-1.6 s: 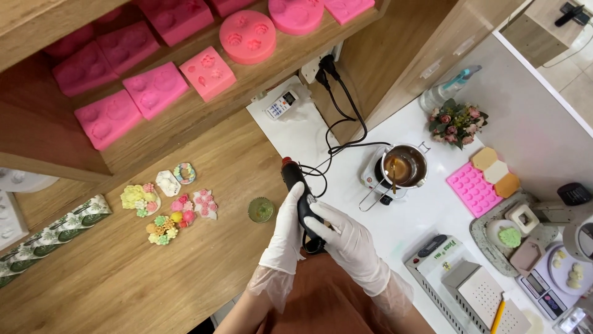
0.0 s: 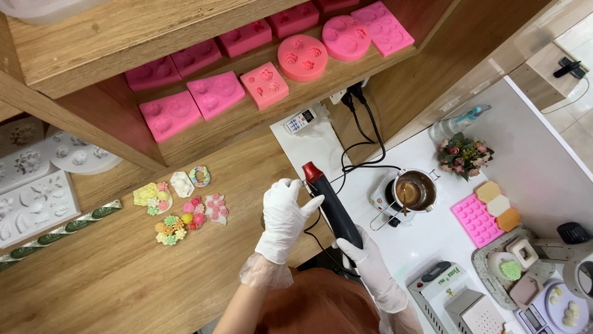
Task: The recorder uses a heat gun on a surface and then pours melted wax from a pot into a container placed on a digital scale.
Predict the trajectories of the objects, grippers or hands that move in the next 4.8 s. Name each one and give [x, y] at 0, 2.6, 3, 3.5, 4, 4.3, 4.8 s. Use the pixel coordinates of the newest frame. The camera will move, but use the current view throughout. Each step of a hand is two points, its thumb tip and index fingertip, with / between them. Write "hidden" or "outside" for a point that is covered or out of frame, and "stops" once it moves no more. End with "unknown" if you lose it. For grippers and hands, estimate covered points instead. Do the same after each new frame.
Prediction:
black heat gun with red nozzle: [332, 210] [282, 172] [282, 172] [282, 172] [282, 172] [282, 172] hidden
ribbed glass jar with green wax: [263, 221] [272, 213] [288, 264] [385, 308] outside [488, 305] [536, 264]
left hand: [322, 199]/[301, 182] [250, 263]/[233, 239] [301, 269]/[295, 238] unknown
right hand: [339, 239]/[340, 230] [258, 227]/[276, 201] [274, 279]/[296, 250] outside/[413, 291] outside/[516, 324] [494, 323]/[511, 289] [542, 257]/[565, 263]

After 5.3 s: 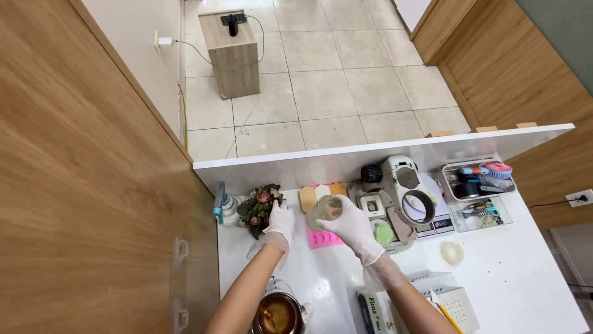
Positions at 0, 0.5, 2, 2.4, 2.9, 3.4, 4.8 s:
ribbed glass jar with green wax: [324, 212] [301, 187] [292, 180] [293, 180] [292, 174] stops
pink multi-cavity silicone mold: [323, 238] [323, 238] [332, 215] [338, 211] [336, 213] [335, 218] [335, 208]
small pink flower bouquet: [261, 208] [266, 201] [264, 194] stops
left hand: [286, 219]/[288, 210] [271, 238]/[287, 223] [303, 191]/[282, 166] [304, 194]/[278, 173] [302, 191]/[279, 171] [315, 213]/[314, 215] [328, 222]/[329, 210]
right hand: [317, 223]/[334, 198] [294, 200]/[306, 178] [309, 195]/[322, 190] [309, 198]/[313, 204] [314, 205]/[312, 210] [314, 209]/[310, 211] [347, 239]/[335, 234]

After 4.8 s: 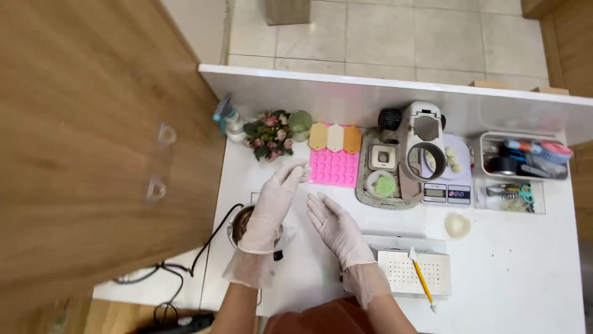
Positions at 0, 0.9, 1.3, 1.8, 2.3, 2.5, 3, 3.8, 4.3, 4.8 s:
ribbed glass jar with green wax: [299, 124] [299, 124] [299, 124] [299, 124] [299, 124] [299, 124] [299, 124] [271, 135] [280, 136] [283, 131]
yellow-handled spatula tool: [422, 279] [422, 279] [412, 270] [414, 264] [407, 282] [374, 271] [323, 254] [290, 152] [301, 152] [307, 158]
left hand: [301, 174]/[307, 165] outside/[179, 326] [221, 325]/[215, 303] [338, 309]/[333, 282] [353, 333]/[345, 309] outside/[314, 322] [268, 315]/[269, 294] [277, 150]/[260, 119] [282, 147]/[270, 119] [282, 145]/[271, 116]
right hand: [325, 200]/[315, 195] [256, 333]/[257, 306] [423, 301]/[439, 293] [429, 296]/[430, 290] [448, 328]/[436, 333] [404, 318]/[394, 327] [326, 296]/[311, 296] [281, 149]/[282, 145] [287, 144]/[288, 127] [289, 147]/[282, 129]

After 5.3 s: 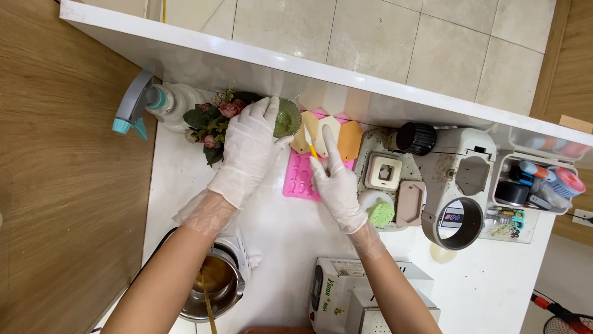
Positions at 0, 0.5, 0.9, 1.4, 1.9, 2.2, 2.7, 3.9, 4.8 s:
yellow-handled spatula tool: [314, 151] [304, 140] [309, 146] [298, 144] [306, 143] [303, 137] [293, 143] [297, 139] [296, 138]
right hand: [311, 162]/[327, 129] [302, 148]/[305, 132] [306, 154]/[309, 141] [296, 152]/[302, 134] [307, 155]/[311, 138] [298, 146]/[307, 128] [292, 153]/[297, 136] [299, 146]/[290, 153] [298, 145]/[290, 153]

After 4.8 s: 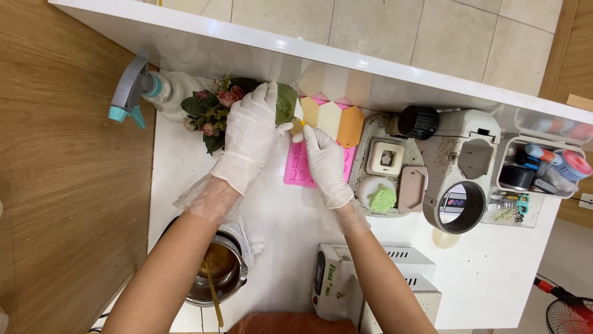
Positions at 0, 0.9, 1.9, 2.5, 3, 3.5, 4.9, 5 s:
ribbed glass jar with green wax: [286, 103] [244, 107] stops
yellow-handled spatula tool: [303, 123] [400, 267] [439, 193] [435, 200] [433, 207] stops
steel melting pot: [213, 268] [213, 268] [213, 268] [213, 268] [213, 268] [175, 303] outside outside
mauve rectangular silicone mold: [412, 189] [412, 189] [412, 189] [412, 189] [412, 189] [412, 189] [377, 322] [390, 324]
left hand: [288, 127]/[269, 79] [292, 196]/[271, 167] [316, 330]/[293, 301] unknown
right hand: [305, 130]/[296, 139] [406, 248]/[384, 270] [435, 196]/[439, 188] [432, 192]/[444, 180] [281, 332]/[279, 303] [284, 310]/[291, 280] [380, 313]/[376, 312] [392, 315]/[387, 314]

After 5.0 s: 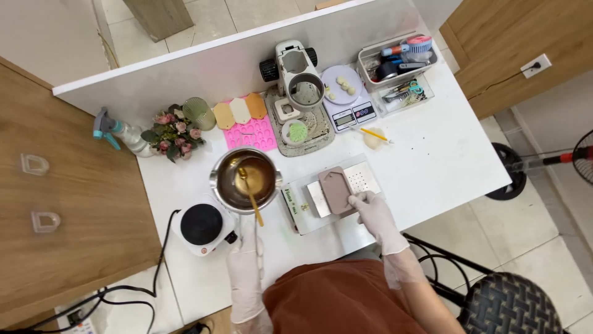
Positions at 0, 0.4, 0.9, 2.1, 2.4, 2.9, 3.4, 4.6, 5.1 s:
steel melting pot: [246, 180] [285, 174] [304, 158] [318, 162] [318, 163] [314, 158] [313, 156] [315, 163] [318, 160]
long gold spoon: [252, 198] [252, 198] [358, 161] [357, 139] [363, 126] [374, 111] stops
mauve rectangular silicone mold: [337, 191] [345, 167] stops
left hand: [246, 225]/[256, 250] [289, 220]/[288, 243] [321, 205]/[330, 223] [333, 206]/[339, 231] [333, 208]/[339, 233] [330, 206]/[335, 232] [328, 202]/[333, 229] [330, 212]/[327, 233] [332, 209]/[330, 231]
right hand: [349, 197]/[351, 204] [334, 208]/[329, 221] [324, 193]/[330, 209] [337, 147]/[327, 144] [355, 129]/[345, 130] [380, 111]/[368, 114] [379, 110]/[366, 116] [377, 116]/[364, 125] [376, 117]/[363, 127]

